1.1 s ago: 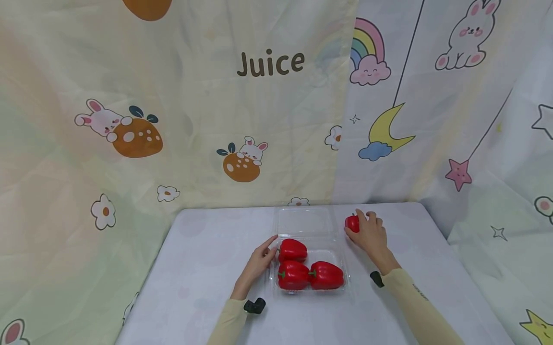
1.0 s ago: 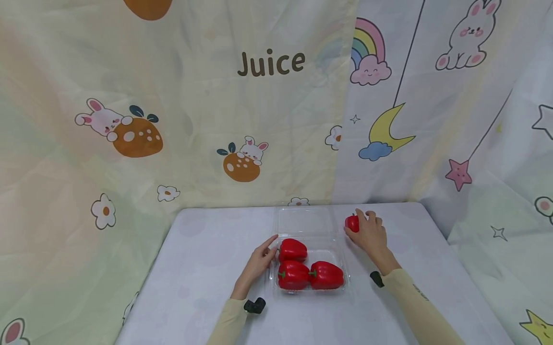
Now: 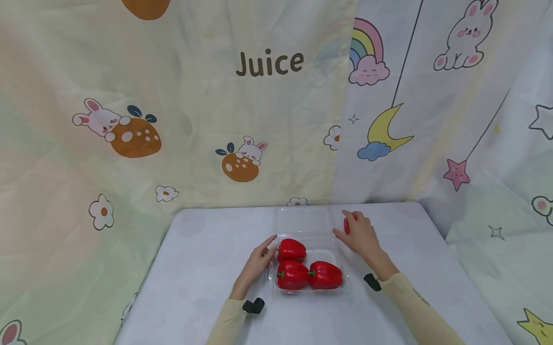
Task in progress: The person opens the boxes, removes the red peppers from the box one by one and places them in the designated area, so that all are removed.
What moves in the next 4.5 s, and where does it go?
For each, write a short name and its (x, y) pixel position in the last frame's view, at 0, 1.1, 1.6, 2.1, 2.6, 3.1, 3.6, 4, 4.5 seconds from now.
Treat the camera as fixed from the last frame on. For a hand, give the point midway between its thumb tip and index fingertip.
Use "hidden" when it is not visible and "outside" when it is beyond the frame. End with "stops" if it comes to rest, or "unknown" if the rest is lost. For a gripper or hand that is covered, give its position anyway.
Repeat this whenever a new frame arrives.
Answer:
right hand: (342, 224) (322, 262) (319, 278) (320, 283) stops

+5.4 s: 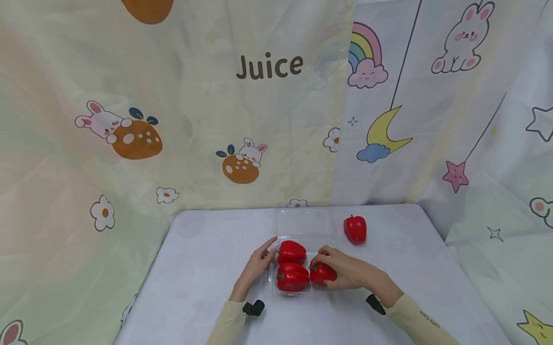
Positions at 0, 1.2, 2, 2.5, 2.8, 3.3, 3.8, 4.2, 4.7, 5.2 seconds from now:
red bell pepper: hidden (324, 270) (327, 267) (331, 266) (332, 265) (334, 262) (338, 259) (345, 260) (351, 259) (358, 258)

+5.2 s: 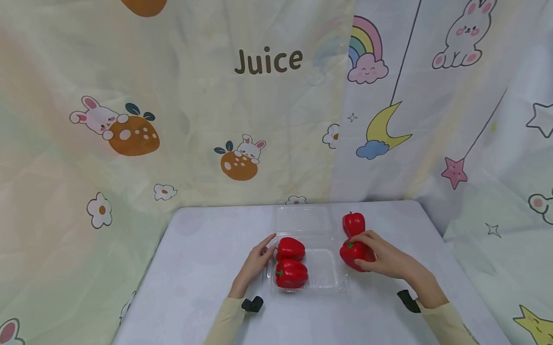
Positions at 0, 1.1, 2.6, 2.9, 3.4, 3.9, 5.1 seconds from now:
red bell pepper: (357, 255) (372, 254) (383, 244) (381, 241) (378, 234) (377, 230) (376, 229)
right hand: (358, 258) (372, 254) (384, 240) (383, 236) (381, 229) (379, 225) (378, 222)

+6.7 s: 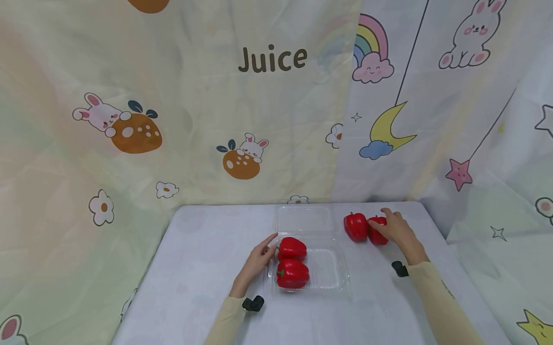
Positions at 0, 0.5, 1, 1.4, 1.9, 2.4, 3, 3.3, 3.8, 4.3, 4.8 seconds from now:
right hand: (381, 220) (379, 218) (371, 217) (360, 219) (351, 224) (342, 227) (331, 231) (327, 233) (320, 238) (313, 241) (305, 245)

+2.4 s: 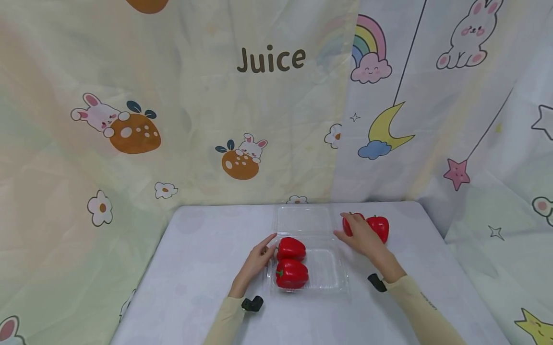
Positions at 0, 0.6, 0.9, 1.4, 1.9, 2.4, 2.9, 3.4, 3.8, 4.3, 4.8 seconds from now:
right hand: (341, 227) (330, 231) (326, 233) (319, 237) (312, 241) (304, 245) (298, 252) (294, 255) stops

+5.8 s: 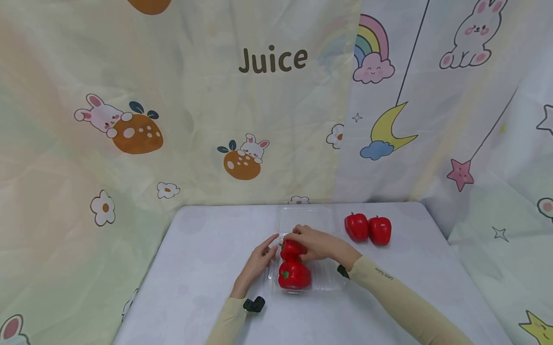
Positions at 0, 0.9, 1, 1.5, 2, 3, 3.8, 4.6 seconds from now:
red bell pepper: (295, 248) (292, 248) (292, 248) (296, 246) (301, 245) (309, 244) (318, 242) (324, 240)
right hand: (295, 253) (294, 251) (294, 251) (297, 250) (302, 249) (312, 248) (321, 244) (327, 243)

